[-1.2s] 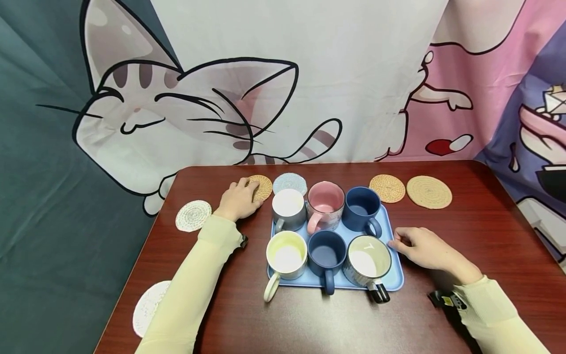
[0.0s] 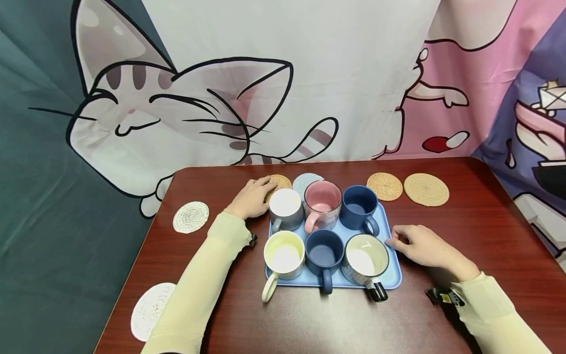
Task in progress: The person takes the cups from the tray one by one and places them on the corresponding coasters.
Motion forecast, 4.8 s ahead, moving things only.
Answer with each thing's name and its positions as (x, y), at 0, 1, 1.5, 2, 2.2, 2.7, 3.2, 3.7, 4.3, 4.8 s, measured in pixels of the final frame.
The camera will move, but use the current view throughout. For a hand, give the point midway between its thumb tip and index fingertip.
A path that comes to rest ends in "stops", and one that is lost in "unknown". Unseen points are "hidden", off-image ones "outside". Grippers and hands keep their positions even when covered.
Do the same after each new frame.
left hand: (273, 192) (275, 193) (273, 194) (272, 193) (271, 193) (259, 199) (231, 208) (207, 219) (197, 223) (196, 221)

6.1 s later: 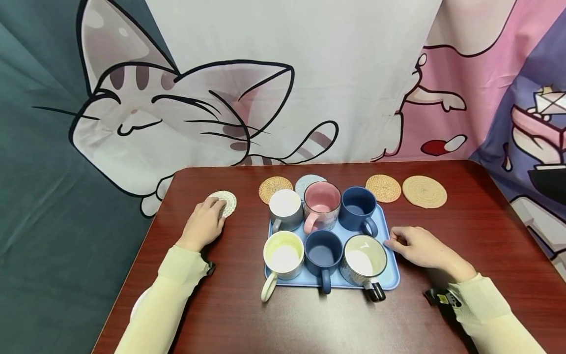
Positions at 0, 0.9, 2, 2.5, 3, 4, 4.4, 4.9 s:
small speckled white woven coaster: (221, 205) (235, 196) (241, 192) stops
left hand: (221, 210) (236, 201) (243, 197) (243, 196) (244, 197) (234, 208) (222, 223) (205, 243)

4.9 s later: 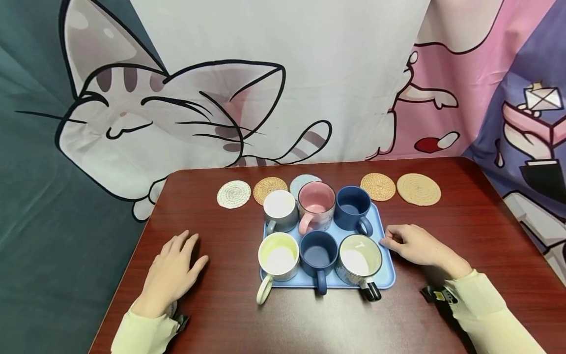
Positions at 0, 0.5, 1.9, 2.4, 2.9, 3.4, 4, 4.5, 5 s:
larger white woven coaster: (141, 315) (141, 315) (157, 306) (175, 286) (192, 270) (208, 250) (226, 233) (231, 227) (230, 227)
left hand: (199, 247) (181, 266) (164, 304) (178, 287) (194, 270) (210, 252) (227, 235) (232, 230) (232, 229)

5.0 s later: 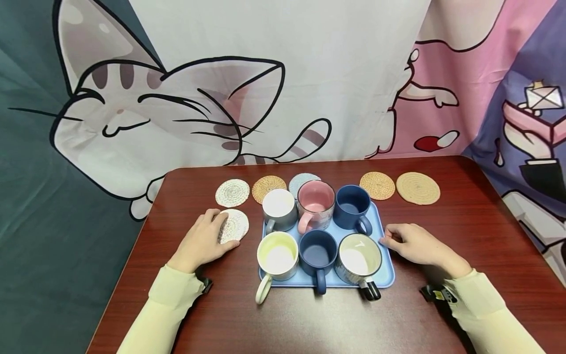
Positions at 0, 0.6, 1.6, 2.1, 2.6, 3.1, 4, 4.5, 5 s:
pale yellow mug: (278, 256) (278, 256) (278, 256) (278, 256) (278, 256) (279, 256) (277, 254) (277, 257) (265, 257)
left hand: (231, 228) (234, 225) (252, 259) (260, 280) (265, 293) (269, 299) (254, 288) (251, 288) (237, 290)

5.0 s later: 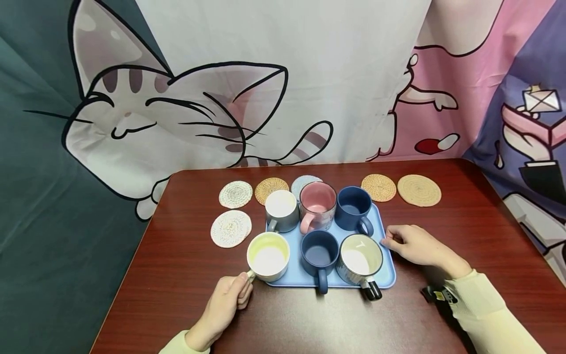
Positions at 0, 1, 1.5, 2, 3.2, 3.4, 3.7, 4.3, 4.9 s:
pale yellow mug: (268, 257) (227, 201) (229, 187) stops
left hand: (240, 288) (202, 228) (207, 207) (211, 199) (213, 203) (214, 202) (207, 197) (260, 224) (277, 233)

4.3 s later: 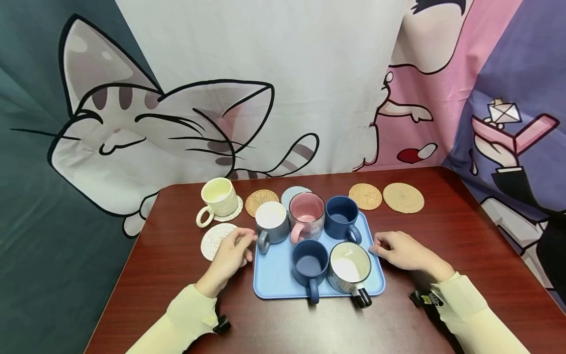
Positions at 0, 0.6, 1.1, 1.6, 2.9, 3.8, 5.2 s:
gray mug with white inside: (272, 222) (272, 222) (273, 222) (271, 222) (250, 219) (221, 227) (214, 232)
left hand: (251, 235) (268, 242) (265, 240) (262, 241) (234, 240) (205, 245) (198, 251)

